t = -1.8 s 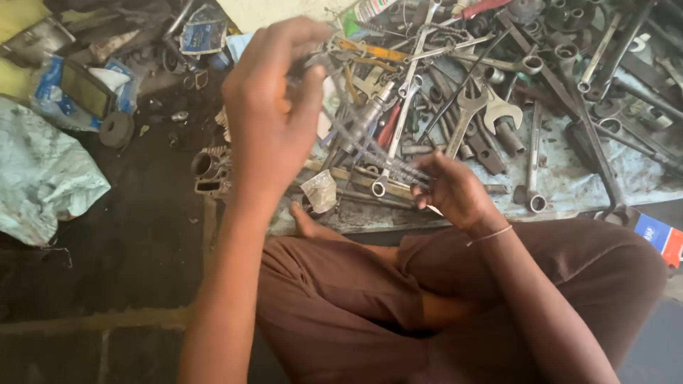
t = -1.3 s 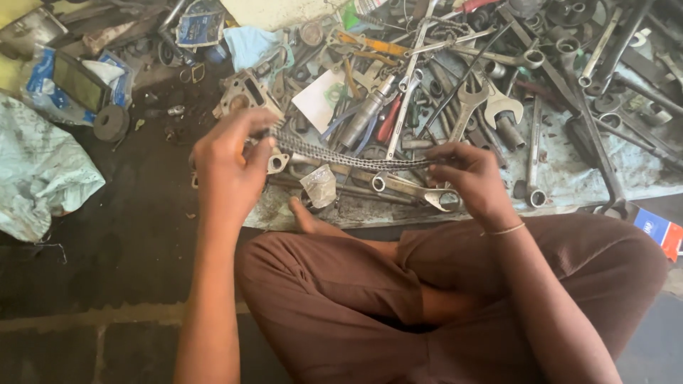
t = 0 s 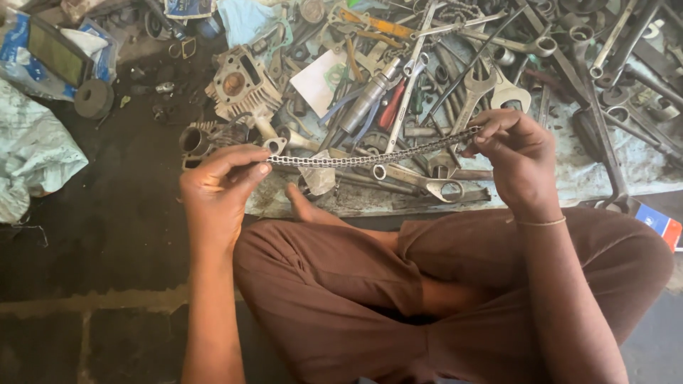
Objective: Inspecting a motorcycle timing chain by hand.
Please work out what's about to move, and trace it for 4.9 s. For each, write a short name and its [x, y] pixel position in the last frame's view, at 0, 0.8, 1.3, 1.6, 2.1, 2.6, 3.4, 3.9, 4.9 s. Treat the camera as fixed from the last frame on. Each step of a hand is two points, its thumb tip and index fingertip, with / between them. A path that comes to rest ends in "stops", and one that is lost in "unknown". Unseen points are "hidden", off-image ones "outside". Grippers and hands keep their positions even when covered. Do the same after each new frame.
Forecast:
silver metal timing chain: [370, 159] [396, 172] [417, 173] [413, 172] [411, 174] [410, 177] [413, 186] [424, 179] [402, 205]
left hand: [268, 171]/[261, 155] [340, 162]/[344, 136] [397, 165]/[402, 136] [402, 170]/[403, 133] [404, 175]/[405, 139] [401, 178]/[403, 142] [416, 210]/[418, 190] [387, 199]/[385, 186] [396, 210]/[393, 196]
right hand: [481, 141]/[486, 136] [454, 152]/[457, 135] [432, 169]/[435, 151] [427, 171]/[431, 153] [419, 175]/[421, 159] [412, 181]/[412, 161] [424, 177]/[425, 164] [471, 161]/[473, 147] [419, 202]/[411, 190]

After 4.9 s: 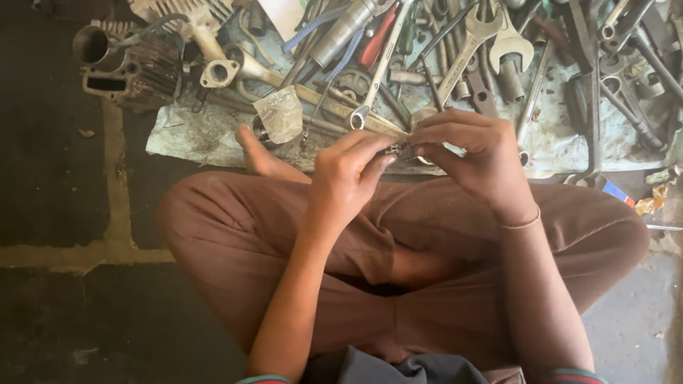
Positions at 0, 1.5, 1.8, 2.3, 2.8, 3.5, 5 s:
silver metal timing chain: [400, 151] [411, 149] [414, 184] [375, 185] [381, 189] hidden hidden
left hand: [392, 157]/[392, 138] [360, 124]/[360, 120] [323, 125]/[405, 118] [305, 136]/[372, 109] [311, 138]/[392, 100] [355, 147]/[376, 116] [362, 148]/[395, 122]
right hand: [420, 149]/[416, 133] [415, 157]/[412, 134] [441, 170]/[440, 150] [399, 170]/[390, 149] [395, 190]/[402, 129] [364, 164]/[372, 105] [374, 201]/[360, 130]

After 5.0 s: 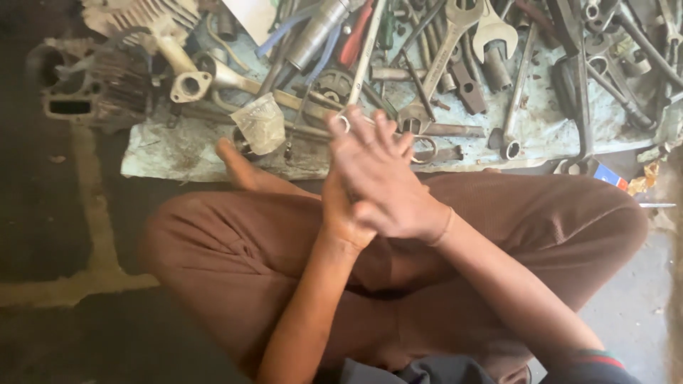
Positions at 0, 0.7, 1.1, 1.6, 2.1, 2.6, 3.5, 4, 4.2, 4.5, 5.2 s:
silver metal timing chain: hidden [366, 182] [368, 178] [386, 153] [386, 159] [384, 166] [378, 169] [370, 165] [371, 165] [371, 162] [393, 181]
left hand: [340, 151]/[371, 120] [299, 137]/[351, 90] [294, 138]/[361, 89] [374, 158]/[373, 135] [346, 144]/[378, 139] [358, 149]/[391, 142] [358, 145]/[380, 140] [336, 137]/[376, 135] [332, 136]/[370, 131] [334, 135]/[369, 130] [387, 149]/[401, 149]
right hand: [356, 211]/[335, 135] [392, 207]/[370, 147] [396, 196]/[380, 156] [409, 171]/[406, 130] [424, 158]/[420, 141] [406, 171]/[411, 154] [385, 214]/[381, 121] [386, 198]/[369, 128] [387, 193]/[370, 134] [394, 184]/[376, 140] [399, 148]/[403, 138]

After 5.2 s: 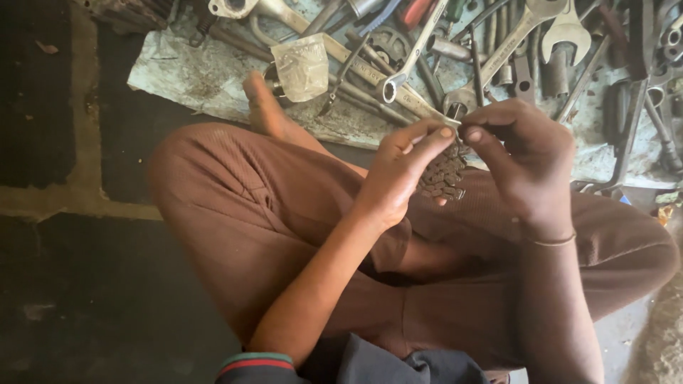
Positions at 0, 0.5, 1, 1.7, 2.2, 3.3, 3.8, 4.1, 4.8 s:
silver metal timing chain: [444, 169] [427, 157] [401, 131] [441, 146] [451, 154] [446, 164] [464, 172] [461, 168] [454, 182]
left hand: [446, 132]/[459, 136] [416, 119]/[427, 130] [394, 107]/[395, 97] [435, 128]/[439, 110] [451, 144]/[454, 118] [448, 151]/[452, 131] [466, 167]/[464, 143] [477, 171]/[439, 88] [520, 218]/[525, 131]
right hand: [465, 134]/[472, 124] [436, 189]/[449, 141] [455, 161]/[468, 146] [491, 143]/[515, 128] [478, 141]/[501, 131] [490, 123]/[429, 106] [489, 125]/[446, 82] [501, 113]/[446, 84] [468, 125]/[404, 103]

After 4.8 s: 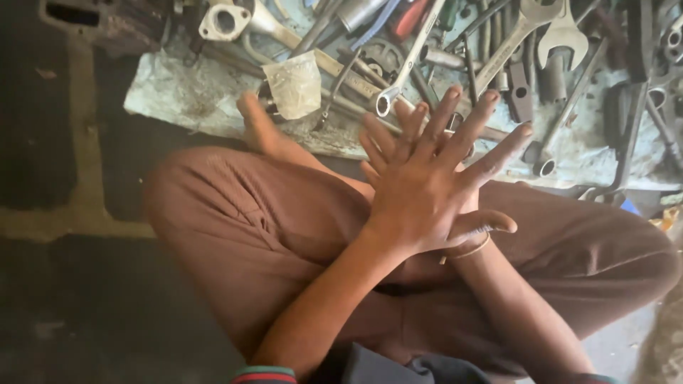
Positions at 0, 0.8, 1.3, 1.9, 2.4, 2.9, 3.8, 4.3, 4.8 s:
silver metal timing chain: [448, 193] [441, 210] [416, 217] [412, 216] [409, 214] [411, 214] [414, 214] [412, 206] [411, 205]
left hand: [517, 230]/[522, 137] [477, 231]/[502, 143] [360, 142]/[431, 110] [365, 150]/[416, 120] [360, 140]/[444, 127] [356, 144]/[416, 109] [366, 142]/[445, 106] [347, 139]/[425, 99] [347, 139]/[420, 103]
right hand: [463, 131]/[397, 107] [464, 160]/[462, 105] [472, 123]/[523, 73] [402, 166]/[422, 88] [447, 134]/[480, 69] [398, 167]/[420, 86] [454, 131]/[484, 75] [421, 252]/[414, 170] [422, 240]/[404, 167]

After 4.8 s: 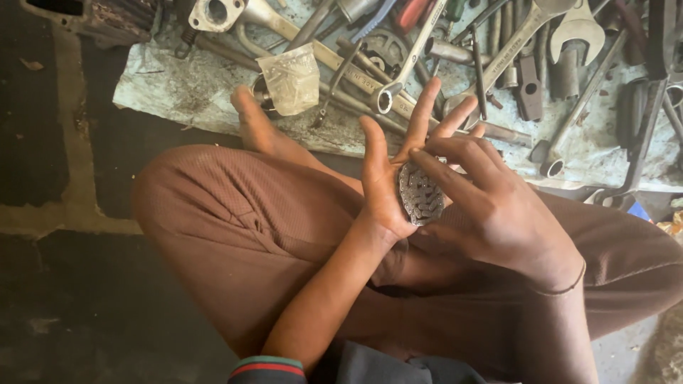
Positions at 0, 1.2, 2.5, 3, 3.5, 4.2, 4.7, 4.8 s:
silver metal timing chain: [420, 192] [467, 195] [562, 174] [568, 178] [613, 225] [631, 239] [603, 228] [590, 210]
left hand: [354, 120]/[435, 82] [354, 117]/[433, 77] [365, 121]/[436, 82] [367, 121]/[437, 81] [375, 120]/[443, 83] stops
right hand: [431, 229]/[415, 151] [461, 225]/[474, 150] [608, 200]/[551, 137] [605, 211]/[559, 143] [653, 247]/[602, 166] [661, 280]/[638, 183] [640, 273]/[607, 183] [634, 253]/[592, 173]

